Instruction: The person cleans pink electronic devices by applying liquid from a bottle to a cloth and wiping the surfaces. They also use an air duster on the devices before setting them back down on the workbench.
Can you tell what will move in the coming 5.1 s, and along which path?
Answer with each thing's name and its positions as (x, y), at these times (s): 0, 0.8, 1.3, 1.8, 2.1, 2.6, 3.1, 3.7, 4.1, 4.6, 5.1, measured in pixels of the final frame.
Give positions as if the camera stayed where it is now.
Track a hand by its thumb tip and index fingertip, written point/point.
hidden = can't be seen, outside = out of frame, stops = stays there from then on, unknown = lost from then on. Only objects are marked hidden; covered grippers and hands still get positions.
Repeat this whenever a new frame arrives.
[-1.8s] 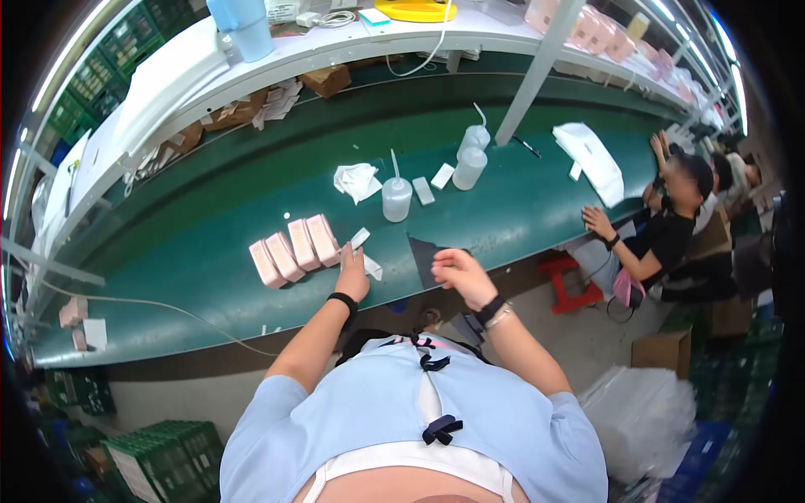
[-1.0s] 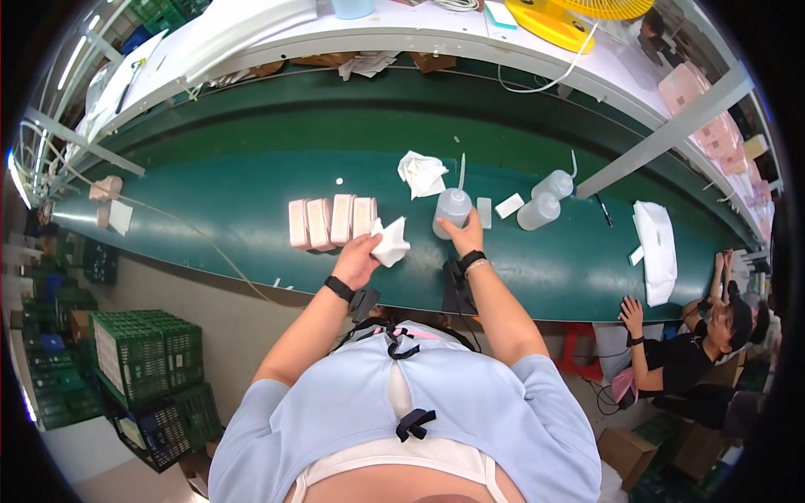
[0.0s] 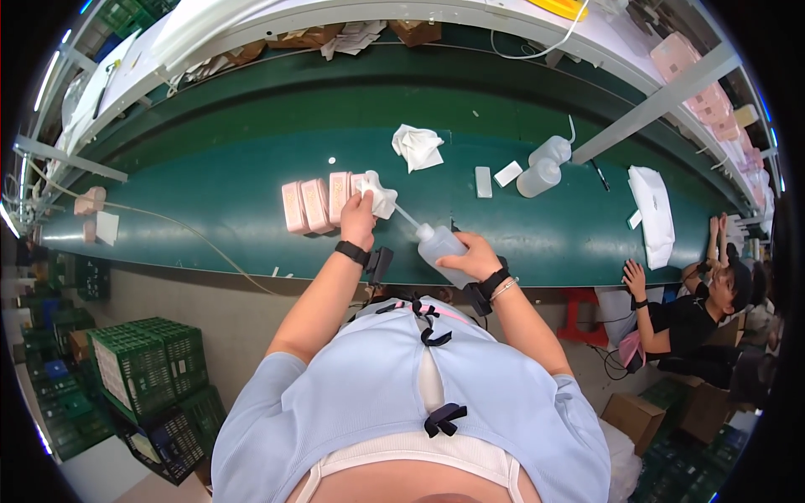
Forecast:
translucent squeeze bottle: (444, 253) (480, 197) stops
white wiping cloth: (376, 195) (397, 219) (440, 239) (475, 252) (470, 252) (409, 247) (396, 250) (437, 173) (347, 260) (447, 187) (365, 270)
pink electronic device: (357, 184) (357, 184) (357, 184) (390, 208) (389, 217) (382, 232) (370, 255) (362, 228) (367, 212) (373, 216) (357, 213)
left hand: (369, 189)/(375, 190) (386, 224)/(385, 220) (397, 203)/(389, 187) (390, 217)/(386, 187) (386, 236)/(381, 208) (401, 268)/(404, 235) (386, 280)/(381, 234) (326, 216)/(363, 202) (342, 214)/(373, 205) (350, 216)/(374, 212) (335, 213)/(359, 207)
right hand: (443, 263)/(447, 245) (464, 221)/(487, 204) (442, 247)/(450, 241) (471, 249)/(476, 246) (468, 248)/(470, 241) (424, 265)/(408, 255) (420, 277)/(398, 258) (448, 194)/(443, 166) (375, 281)/(363, 265) (450, 206)/(450, 186) (389, 288)/(375, 284)

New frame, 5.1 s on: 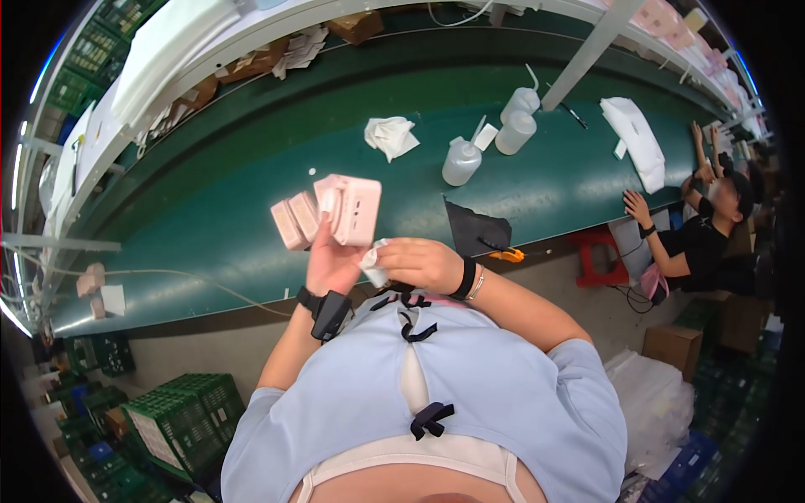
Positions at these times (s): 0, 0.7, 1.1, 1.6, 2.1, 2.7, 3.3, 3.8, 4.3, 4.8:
white wiping cloth: (374, 264) (420, 216) (420, 216) (420, 216) (420, 216) (420, 216) (420, 216) (420, 216) (420, 216) (404, 210)
pink electronic device: (351, 210) (355, 245) (361, 274) (339, 356) (354, 381) (351, 386) (355, 381) (347, 346) (340, 282) (333, 275)
orange air duster gun: (508, 255) (507, 258) (511, 246) (451, 326) (440, 336) (448, 341) (465, 308) (531, 255) stops
left hand: (330, 216)/(352, 204) (331, 241)/(346, 231) (343, 270)/(354, 264) (345, 367)/(319, 352) (356, 391)/(339, 374) (338, 398)/(332, 393) (348, 385)/(360, 366) (353, 338)/(371, 311) (341, 275)/(372, 259) (290, 258)/(344, 238)
right hand: (401, 275)/(386, 274) (489, 256)/(490, 255) (495, 249)/(498, 241) (458, 326)/(460, 310) (446, 336)/(451, 314) (453, 342)/(454, 320) (464, 314)/(467, 300) (518, 256)/(519, 251) (518, 258)/(515, 259) (420, 219)/(410, 207)

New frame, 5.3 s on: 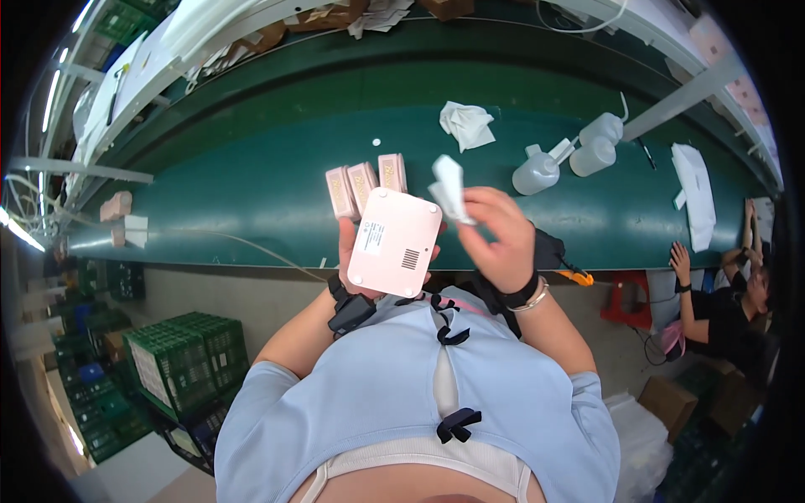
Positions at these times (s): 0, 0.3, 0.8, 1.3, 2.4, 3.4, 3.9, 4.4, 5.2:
white wiping cloth: (449, 189) (429, 224) (520, 212) (555, 221) hidden (659, 232) (629, 296) (618, 315) (622, 279)
pink electronic device: (395, 241) (416, 240) (500, 245) (547, 274) (646, 246) (666, 204) stops
pink electronic device: (391, 172) (391, 172) (391, 172) (391, 172) (391, 172) (391, 172) (391, 172) (387, 169) (440, 202)
left hand: (341, 218)/(412, 205) (373, 205)/(428, 198) (423, 213)/(477, 204) (481, 231)/(516, 230) (584, 177)/(608, 195) (514, 244)/(508, 235) (396, 191)/(365, 162) (390, 185)/(368, 158) (431, 218)/(431, 184)
right hand: (464, 223)/(465, 205) (438, 289)/(426, 244) (505, 310)/(495, 246) (538, 317)/(534, 244) (620, 279)/(644, 245) (652, 214)/(648, 203) (633, 292)/(633, 287) (630, 308)/(622, 314) (621, 270)/(623, 267)

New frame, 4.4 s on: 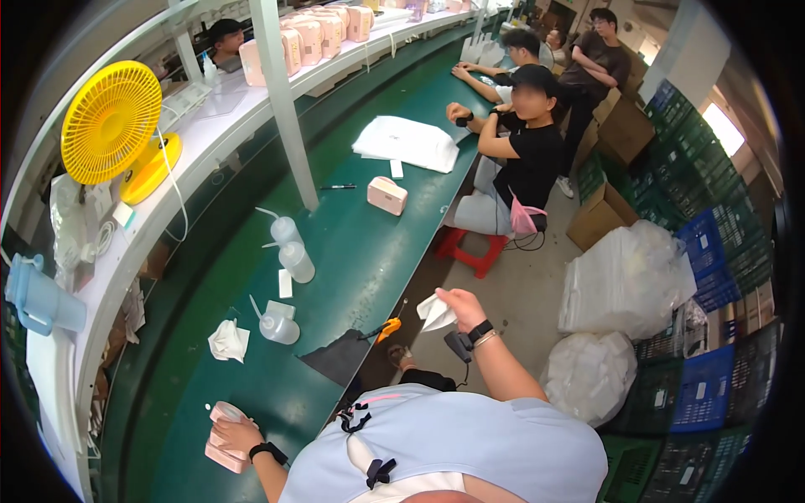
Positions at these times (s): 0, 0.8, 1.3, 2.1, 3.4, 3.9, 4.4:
white wiping cloth: (435, 311) (387, 310) (324, 343) (306, 359) (271, 425) (234, 388) (267, 369)
pink electronic device: (229, 416) (268, 404) (272, 395) (284, 403) (256, 398) (258, 430) (264, 433)
left hand: (244, 421)/(215, 420) (279, 415)/(253, 400) (289, 406)/(260, 393) (309, 420)/(266, 400) (242, 406)/(250, 381) (268, 411)/(277, 394) (267, 412)/(286, 395)
right hand: (440, 291)/(443, 300) (384, 303)/(383, 298) (330, 341)/(316, 334) (320, 362)/(301, 357) (312, 425)/(295, 430) (265, 376)/(247, 375) (290, 371)/(274, 377)

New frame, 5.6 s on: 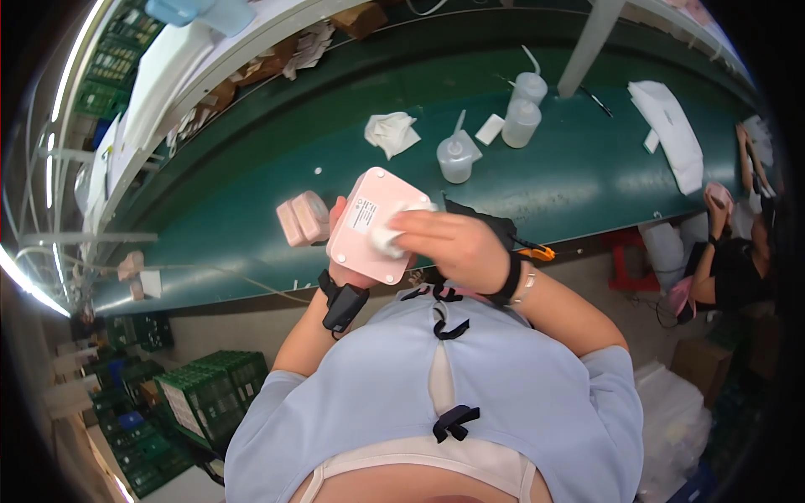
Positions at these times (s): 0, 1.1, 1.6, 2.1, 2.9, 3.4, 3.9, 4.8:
white wiping cloth: (391, 236) (446, 204) stops
pink electronic device: (379, 225) (322, 257) (281, 328) (286, 349) (303, 293) (422, 242) (561, 227) (642, 171)
orange air duster gun: (538, 253) (557, 253) (374, 290) (376, 291) (537, 239) (556, 241) (556, 244) (557, 249)
left hand: (333, 203)/(386, 193) (299, 262)/(336, 233) (304, 331)/(289, 292) (292, 341)/(300, 333) (287, 303)/(331, 248) (395, 269)/(422, 213) (547, 264)/(559, 202) (330, 223)/(301, 221)
right hand: (421, 256)/(401, 247) (539, 249)/(542, 246) (385, 300)/(397, 277) (380, 303)/(391, 281) (517, 246)/(522, 237) (553, 240)/(550, 240) (596, 242)/(579, 224) (651, 205)/(658, 206)

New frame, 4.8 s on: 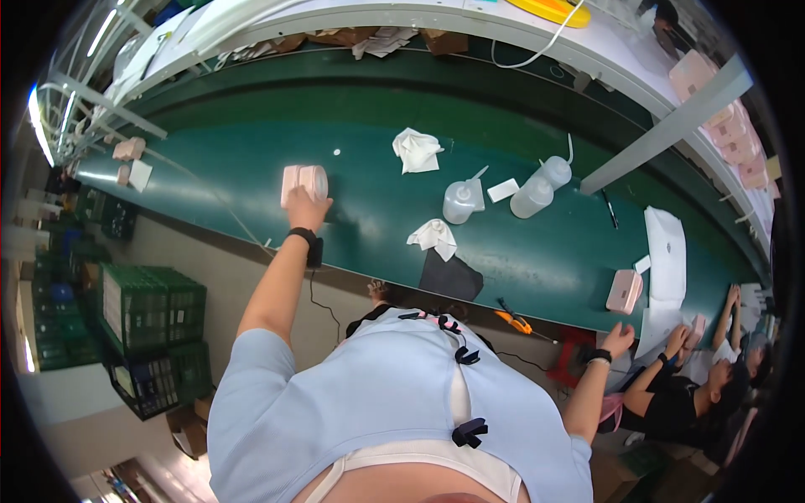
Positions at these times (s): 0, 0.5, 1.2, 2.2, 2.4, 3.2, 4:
pink electronic device: (313, 182) (327, 187) (333, 219) (270, 311) (267, 305) (289, 251) (389, 250)
orange air duster gun: (516, 322) (524, 327) (427, 273) (343, 264) (336, 274) (494, 311) (517, 320)
left hand: (330, 202)/(306, 186) (326, 195)/(313, 170) (323, 205)/(322, 197) (259, 305)/(269, 297) (252, 303)/(261, 293) (293, 249)/(308, 233) (371, 216)/(404, 230)
right hand: (619, 324)/(625, 327) (518, 325)/(521, 322) (423, 277)/(434, 270) (345, 279)/(356, 259) (341, 288)/(353, 271) (473, 315)/(481, 313) (500, 315)/(496, 314)

